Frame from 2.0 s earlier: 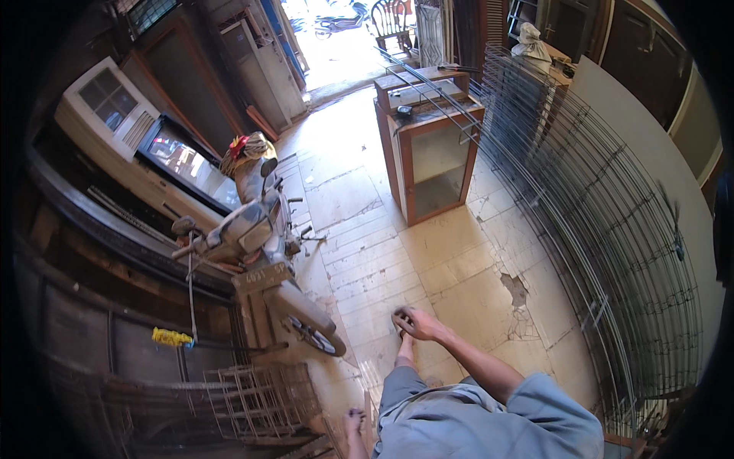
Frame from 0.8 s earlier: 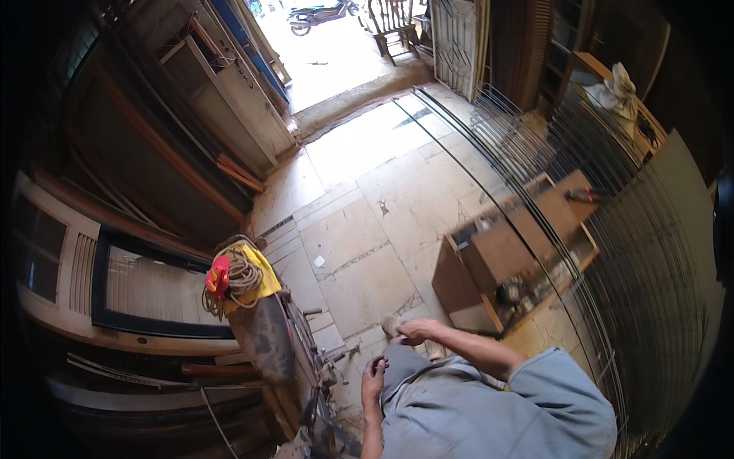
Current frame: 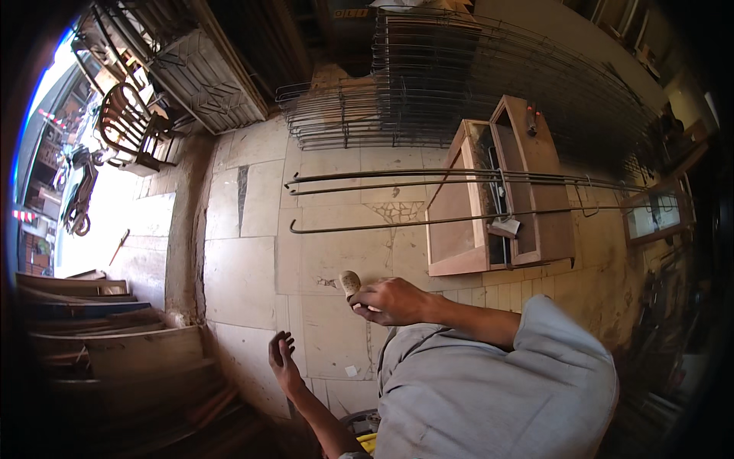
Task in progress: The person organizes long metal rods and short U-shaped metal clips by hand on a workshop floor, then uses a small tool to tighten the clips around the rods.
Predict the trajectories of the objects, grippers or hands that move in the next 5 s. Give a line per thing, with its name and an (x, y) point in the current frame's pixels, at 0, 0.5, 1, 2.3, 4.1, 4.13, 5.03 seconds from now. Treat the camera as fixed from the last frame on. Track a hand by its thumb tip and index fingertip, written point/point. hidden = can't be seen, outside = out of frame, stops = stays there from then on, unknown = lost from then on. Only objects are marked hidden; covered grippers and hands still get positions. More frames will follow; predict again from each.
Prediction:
bunch of long hooked steel rods: (493, 176) (480, 204) (486, 214) (471, 217) (471, 223) (470, 222) (481, 248)
left hand: (279, 342)/(282, 334) (301, 189)/(303, 172) (314, 193)/(317, 198) (305, 183)/(309, 193) (319, 197)/(331, 201) stops
right hand: (361, 312)/(358, 301) (360, 201)/(368, 186) (347, 205)/(376, 222) (320, 205)/(329, 210) (316, 221)/(305, 214) (317, 222)/(305, 214) (310, 255)/(305, 246)

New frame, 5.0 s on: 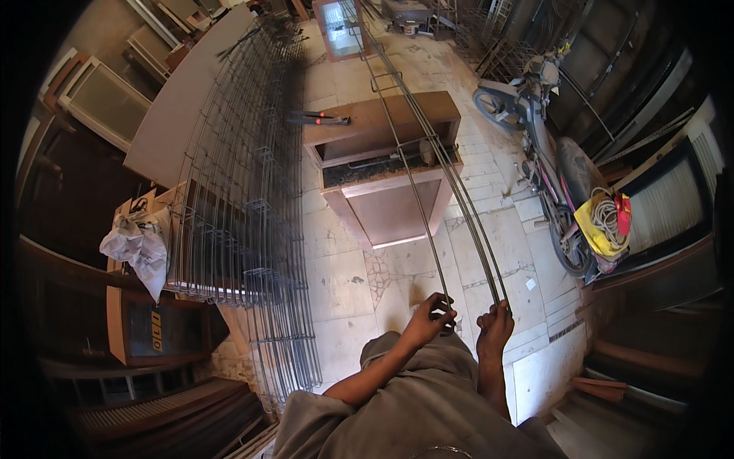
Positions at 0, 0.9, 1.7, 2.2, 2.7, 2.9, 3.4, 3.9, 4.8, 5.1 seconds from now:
long hooked steel rod: (407, 172) (400, 158) (415, 214) (412, 191) (405, 173) (401, 171) (403, 157) (444, 111) stops
bunch of long hooked steel rods: (447, 170) (435, 156) (446, 176) stops
rectangular bent metal clip: (417, 151) (417, 151) (417, 151) (417, 151) (423, 179) (432, 188) (432, 183) (441, 194) (434, 195) (433, 190)
left hand: (455, 312)/(449, 303) (451, 307)/(453, 299) (446, 310)/(448, 300) (382, 178)/(377, 162) (413, 178)/(416, 178) (416, 192)/(420, 192) (414, 200)/(418, 187) (417, 216)/(420, 210) (414, 228)/(436, 202) (305, 244)/(322, 245)
right hand: (505, 301)/(495, 312) (488, 308)/(482, 307) (457, 333)/(449, 333) (458, 339)/(451, 343) (464, 342)/(453, 344) (468, 341)/(453, 341) (463, 358)/(460, 354) (424, 326)/(427, 324) (391, 276)/(395, 279) (377, 299)/(375, 303)

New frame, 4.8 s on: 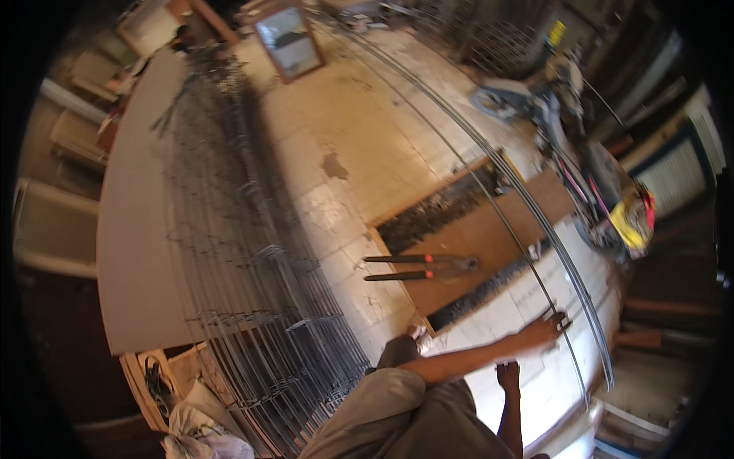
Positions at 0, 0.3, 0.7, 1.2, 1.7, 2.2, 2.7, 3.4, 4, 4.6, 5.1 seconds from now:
left hand: (553, 349)/(570, 321) (428, 387)/(435, 371) (353, 314)/(352, 314) (321, 241)/(322, 240) (294, 134)/(296, 139) (283, 110)/(284, 115) (250, 57)/(253, 61) (243, 11)/(244, 11) (267, 10)/(269, 10) (235, 18)/(237, 16) outside
right hand: (499, 360)/(500, 359) (474, 370)/(472, 373) (440, 349)/(439, 354) (396, 277)/(397, 283) (377, 162)/(381, 168) (325, 109)/(329, 114) (304, 103)/(307, 108) (284, 63)/(284, 67) (251, 72)/(251, 77) (248, 82)/(250, 88) (277, 63)/(279, 67)

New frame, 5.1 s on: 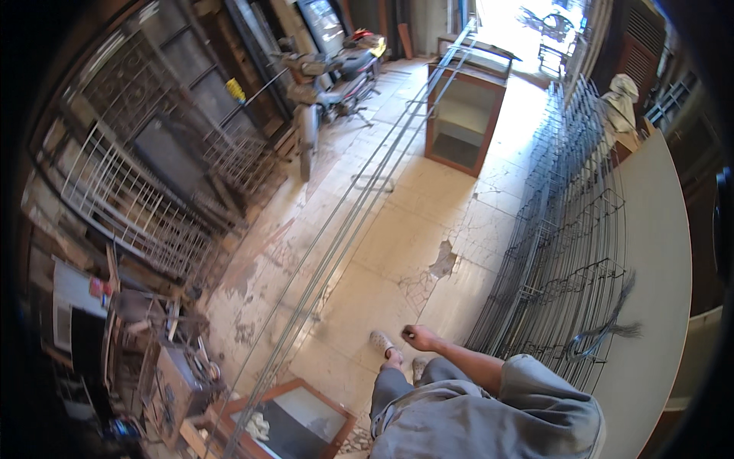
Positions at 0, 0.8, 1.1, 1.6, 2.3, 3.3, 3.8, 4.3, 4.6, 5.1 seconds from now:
long hooked steel rod: (369, 207) (369, 207) (369, 207) (369, 207) (369, 207) (475, 30) stops
rectangular bent metal clip: hidden hidden hidden hidden (479, 20) (472, 23) (470, 29) (468, 33) stops
thin wooden measuring stick: hidden (530, 186) (535, 158) (556, 111) (532, 54) (481, 27) (480, 30) stops
left hand: (234, 428)/(225, 412) (495, 197)/(488, 200) (512, 160)/(506, 160) (531, 104)/(529, 108) (514, 53)/(509, 52) (480, 35)/(473, 32) (478, 37)/(475, 37) stops
right hand: (402, 336)/(403, 335) (552, 230)/(550, 232) (549, 160)/(550, 160) (549, 108)/(547, 108) (542, 56)/(541, 55) (484, 26)/(480, 26) (484, 30)/(479, 29) stops

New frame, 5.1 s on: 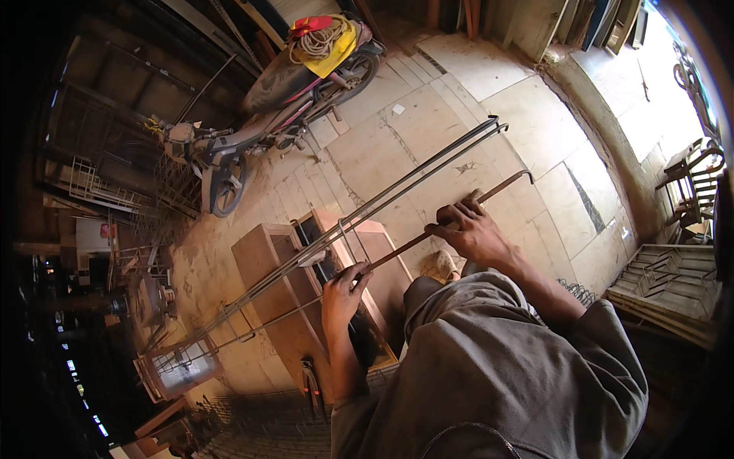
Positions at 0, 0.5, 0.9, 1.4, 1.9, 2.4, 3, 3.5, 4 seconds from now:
long hooked steel rod: (319, 299) (326, 296) (324, 299) (321, 299) (299, 314) (299, 314) (309, 303) (364, 273) (320, 300)
thin wooden measuring stick: (442, 226) (444, 224) (443, 225) (442, 223) (414, 288) (333, 299) hidden hidden hidden
left hand: (369, 274)/(363, 265) (371, 275)/(365, 265) (369, 275)/(363, 266) (368, 274)/(360, 264) (341, 324)/(310, 315) (404, 345)/(386, 338) (367, 292)/(351, 282) (368, 277)/(357, 272) (373, 276)/(361, 273)
right hand: (451, 238)/(429, 229) (451, 239)/(428, 230) (449, 238)/(428, 230) (449, 236)/(429, 227) (439, 282)/(431, 278) (335, 328)/(332, 318) (532, 193)/(533, 200) (525, 158)/(525, 175) (529, 159)/(525, 154)

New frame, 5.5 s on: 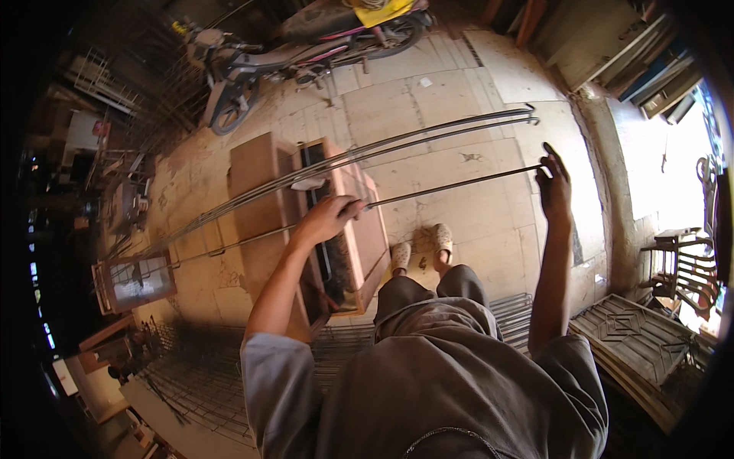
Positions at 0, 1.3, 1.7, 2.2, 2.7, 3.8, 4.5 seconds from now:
long hooked steel rod: (327, 216) (269, 237) (267, 237) (260, 239) (259, 239) (282, 232) (285, 231)
rectangular bent metal clip: (359, 184) (371, 171) (367, 174) (370, 173) (367, 173) stops
left hand: (361, 205)/(351, 214) (379, 202)/(370, 203) (378, 202)/(367, 205) (380, 202)/(373, 203) (381, 203)/(375, 203) (375, 204)/(363, 206) (374, 202)/(363, 202)
right hand: (542, 165)/(539, 161) (326, 230)/(328, 213) (324, 228)/(327, 211) (327, 219)/(329, 203) (333, 234)/(334, 219) (378, 219)/(373, 217) (374, 216)/(371, 220)

